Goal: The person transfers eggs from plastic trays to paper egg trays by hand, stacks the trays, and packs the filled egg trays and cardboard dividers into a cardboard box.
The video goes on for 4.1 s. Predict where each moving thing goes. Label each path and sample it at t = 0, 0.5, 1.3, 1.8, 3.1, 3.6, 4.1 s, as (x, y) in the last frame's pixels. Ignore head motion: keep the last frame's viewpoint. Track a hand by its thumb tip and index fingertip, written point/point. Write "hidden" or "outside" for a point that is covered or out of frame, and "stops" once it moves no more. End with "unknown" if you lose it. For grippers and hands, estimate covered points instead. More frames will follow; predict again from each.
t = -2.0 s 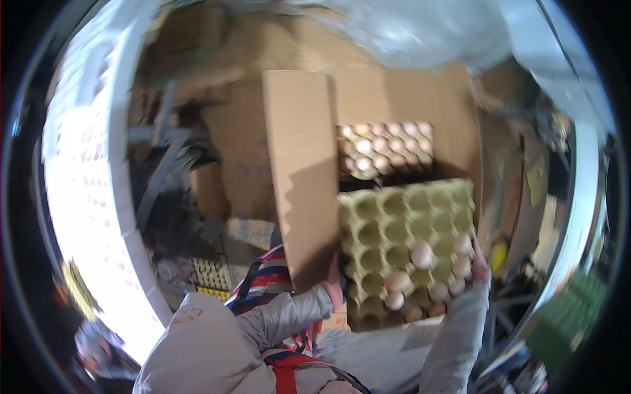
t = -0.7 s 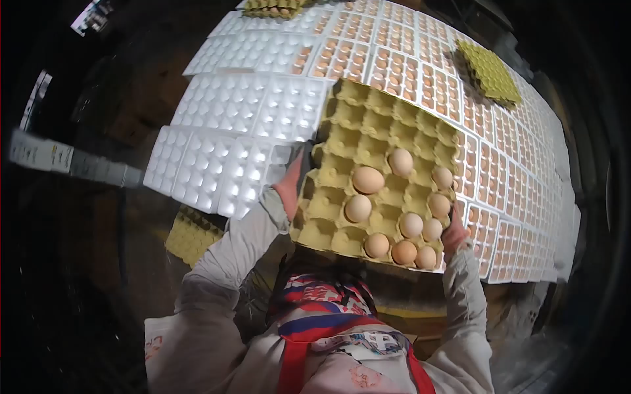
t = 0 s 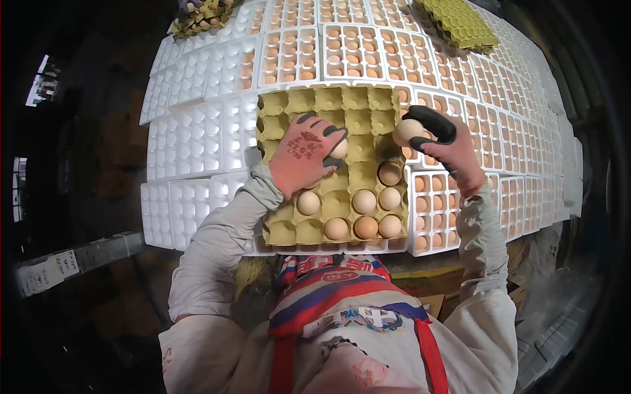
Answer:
pale egg: (338, 148) (304, 147) (181, 111) (208, 94) hidden hidden hidden
brown egg: (313, 171) (312, 176) (198, 120) hidden hidden hidden hidden
pale egg: (409, 133) (422, 147) (248, 62) hidden hidden hidden hidden
brown egg: (389, 174) (435, 171) (260, 99) hidden hidden hidden hidden
pale egg: (389, 199) (389, 199) (252, 86) hidden hidden hidden hidden
brown egg: (389, 227) (389, 227) (389, 227) hidden (402, 225) hidden hidden
left hand: (335, 164)/(339, 125) (307, 192)/(302, 159) (208, 136)/(199, 113) (216, 109)/(215, 95) (333, 236)/(346, 212) (373, 217)/(366, 190) unknown
right hand: (416, 149)/(410, 116) (440, 148)/(421, 119) (260, 58)/(249, 71) (240, 105)/(255, 92) (396, 245)/(392, 221) (390, 221)/(394, 185) unknown

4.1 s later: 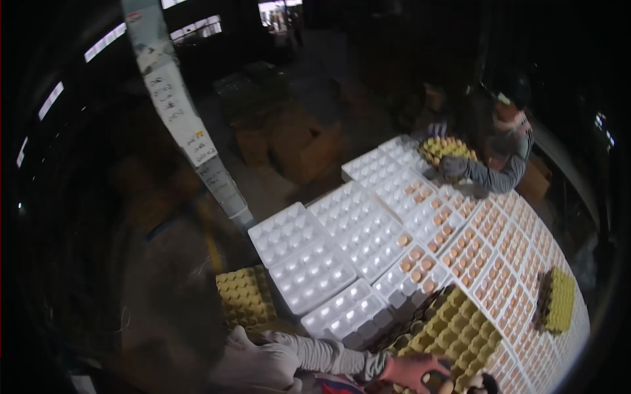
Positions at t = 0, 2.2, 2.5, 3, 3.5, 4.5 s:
yellow-green paper egg tray: (449, 340) (510, 366) hidden hidden hidden (489, 389)

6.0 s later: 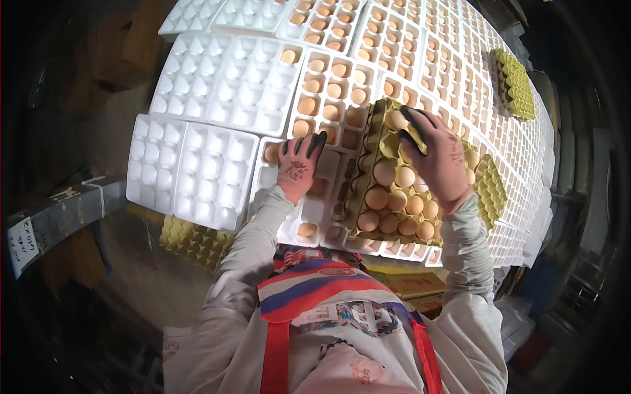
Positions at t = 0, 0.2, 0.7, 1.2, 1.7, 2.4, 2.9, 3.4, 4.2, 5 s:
brown egg: (396, 120) (396, 120) (381, 136) (367, 182) (243, 193) hidden hidden hidden hidden hidden
pale egg: (385, 172) (385, 172) (385, 172) (387, 148) (271, 200) hidden hidden hidden hidden hidden
left hand: (312, 158)/(317, 135) (380, 140)/(391, 102) (389, 122)/(392, 111) (398, 179)/(400, 146) (278, 213)/(263, 187) (268, 206)/(258, 185) (355, 230)/(360, 198) (402, 216)/(406, 181) (309, 241)/(308, 221) (239, 219)/(216, 207)
right hand: (401, 143)/(401, 115) (418, 168)/(421, 138) (440, 199)/(444, 164) (439, 178)/(433, 158) (333, 168)/(328, 157) (292, 221)/(280, 200) (418, 213)/(421, 190) (459, 205)/(461, 185) (448, 199)/(446, 177) (234, 192)/(217, 184)

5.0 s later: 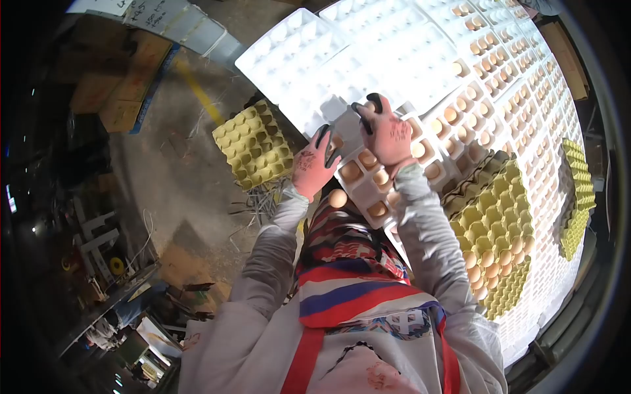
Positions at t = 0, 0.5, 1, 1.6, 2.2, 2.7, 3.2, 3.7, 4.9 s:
brown egg: (529, 244) (529, 244) (529, 244) (527, 246) (531, 270) (533, 289) hidden hidden hidden
brown egg: hidden hidden hidden (508, 262) (508, 262) (526, 284) (525, 153) hidden hidden
left hand: (338, 155)/(326, 128) (349, 118)/(340, 100) (414, 134)/(423, 122) (532, 249)/(540, 239) (484, 264)/(498, 244) (505, 263)/(517, 252) (458, 166)/(466, 135) (427, 60)/(425, 42) (525, 274)/(523, 268)
right hand: (363, 127)/(356, 109) (374, 77)/(375, 56) (513, 243)/(532, 229) (534, 265)/(537, 251) (503, 277)/(514, 267) (532, 296)/(535, 277) (531, 173)/(530, 142) (437, 49)/(436, 32) (501, 301)/(507, 287)

